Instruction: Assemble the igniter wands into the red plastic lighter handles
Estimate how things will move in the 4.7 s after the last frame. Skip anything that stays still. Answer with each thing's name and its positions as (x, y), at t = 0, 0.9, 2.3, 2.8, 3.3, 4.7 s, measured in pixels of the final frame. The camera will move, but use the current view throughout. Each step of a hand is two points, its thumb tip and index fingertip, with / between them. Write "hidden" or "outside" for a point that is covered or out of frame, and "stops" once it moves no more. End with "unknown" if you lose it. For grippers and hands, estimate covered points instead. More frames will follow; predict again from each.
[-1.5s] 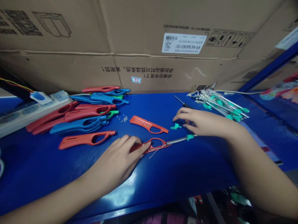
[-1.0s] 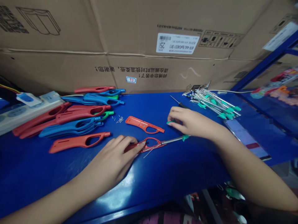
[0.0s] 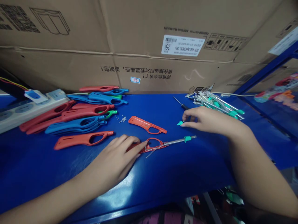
small green plastic trigger: (180, 124) (152, 143) (150, 146) (150, 145) (151, 148) (149, 150)
red lighter handle half with wiring: (144, 146) (144, 148) (141, 150) (141, 150) (141, 150) (138, 151)
left hand: (137, 154)/(148, 144) (139, 153)/(147, 144) (139, 155)/(145, 147) (139, 156)/(146, 148) (138, 156)/(149, 144) (143, 151)/(144, 153)
right hand: (183, 124)/(186, 124) (159, 142)/(158, 144) (160, 145)/(158, 148) (159, 148)/(158, 149) (157, 149)/(153, 140) (154, 151)/(145, 145)

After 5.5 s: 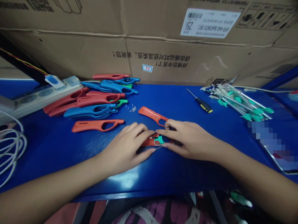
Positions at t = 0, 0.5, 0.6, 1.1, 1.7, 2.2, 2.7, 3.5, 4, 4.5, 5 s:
clear lighter gas tank with valve: hidden hidden hidden hidden hidden (215, 75) (137, 120) (145, 131) (147, 133) (146, 129) (147, 133)
left hand: (154, 149)/(156, 135) (145, 147)/(156, 134) (144, 146)/(156, 135) (144, 147)/(156, 136) (144, 148)/(155, 136) (152, 140)/(157, 127) (148, 123)/(148, 130) (150, 133)/(152, 139) (152, 139)/(154, 138) (146, 131)/(151, 130) (146, 132)/(154, 135)
right hand: (164, 145)/(157, 134) (191, 111)/(180, 103) (199, 106)/(189, 96) (234, 99)/(232, 98) (222, 99)/(227, 97) (213, 79)/(209, 88) (160, 141)/(156, 140) (166, 141)/(166, 140) (167, 142)/(167, 144) (166, 140)/(166, 143) (163, 138)/(162, 140)

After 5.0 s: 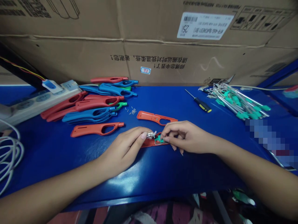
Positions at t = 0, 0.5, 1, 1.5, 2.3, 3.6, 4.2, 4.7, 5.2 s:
left hand: (147, 135)/(155, 137) (149, 139)/(152, 137) (150, 141)/(153, 137) (150, 141)/(154, 138) (151, 142)/(155, 138) stops

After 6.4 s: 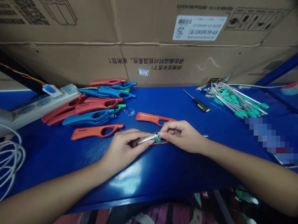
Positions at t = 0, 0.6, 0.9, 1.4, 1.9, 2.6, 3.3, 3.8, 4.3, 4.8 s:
red lighter handle half with wiring: (155, 142) (155, 142) (155, 142) (155, 142) (150, 139) stops
clear lighter gas tank with valve: (148, 139) (147, 138) (147, 138) (147, 138) (144, 141) stops
left hand: (152, 141)/(154, 137) (152, 141)/(153, 136) (152, 141)/(154, 136) (151, 142)/(154, 136) (147, 143)/(149, 140) (145, 144)/(148, 141) (146, 143)/(149, 143) (146, 143)/(146, 142) (147, 143)/(147, 144) (148, 143)/(150, 143)
right hand: (158, 136)/(160, 138) (158, 134)/(159, 136) (158, 134)/(160, 136) (158, 133)/(160, 136) (163, 124)/(161, 133) (163, 125)/(161, 133) (165, 150)/(152, 145) (164, 151)/(152, 146) (165, 144)/(157, 142) (165, 146)/(154, 143)

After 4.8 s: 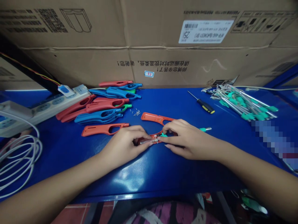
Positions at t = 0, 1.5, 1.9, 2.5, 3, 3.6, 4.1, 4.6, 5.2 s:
red lighter handle cover half: (159, 119) (159, 119) (159, 119) (159, 119) (159, 119) (166, 112) (165, 116) (161, 134) (160, 135)
clear lighter gas tank with valve: (148, 141) (151, 141) (152, 139) (152, 136) (152, 136) (151, 138) (152, 137) hidden hidden
left hand: (153, 142)/(155, 142) (151, 143)/(153, 142) (151, 143)/(154, 143) (155, 153)/(165, 140) (156, 154)/(165, 139) (151, 144)/(157, 130) (152, 138)/(156, 121) (150, 140)/(153, 129) (152, 143)/(154, 132)
right hand: (169, 146)/(158, 142) (171, 138)/(171, 138) (173, 137)/(172, 138) (174, 137)/(173, 138) (176, 133)/(174, 134) (181, 117)/(179, 117) (182, 117)/(180, 115) (174, 139)/(169, 129) (173, 139)/(169, 130)

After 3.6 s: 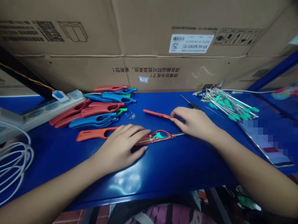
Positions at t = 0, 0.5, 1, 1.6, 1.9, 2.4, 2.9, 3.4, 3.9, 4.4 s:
red lighter handle half with wiring: (150, 138) (152, 137) (153, 140) (153, 141) (152, 141) (152, 139) (152, 137) (150, 147) (148, 139) (146, 137)
red lighter handle cover half: (160, 115) (159, 118) (155, 136) (155, 137) (154, 137) (153, 136) (153, 133) (151, 144) (149, 136) (147, 134)
metal igniter wand with green collar: (179, 134) (179, 134) hidden hidden hidden hidden (202, 124) (198, 131) (201, 124) hidden
left hand: (146, 146)/(151, 132) (146, 140)/(150, 123) (145, 142)/(148, 132) (147, 145)/(148, 134) (146, 145)/(148, 135) (146, 143)/(150, 136) (146, 141)/(146, 138) (152, 152)/(146, 143) (149, 144)/(146, 136) (144, 139)/(147, 133)
right hand: (173, 119)/(172, 119) (174, 119)/(173, 117) (167, 140)/(163, 131) (167, 140)/(163, 132) (167, 140)/(162, 132) (166, 136)/(165, 133) (165, 135)/(168, 133) (162, 148)/(156, 142) (165, 137)/(163, 133) (165, 136)/(163, 129)

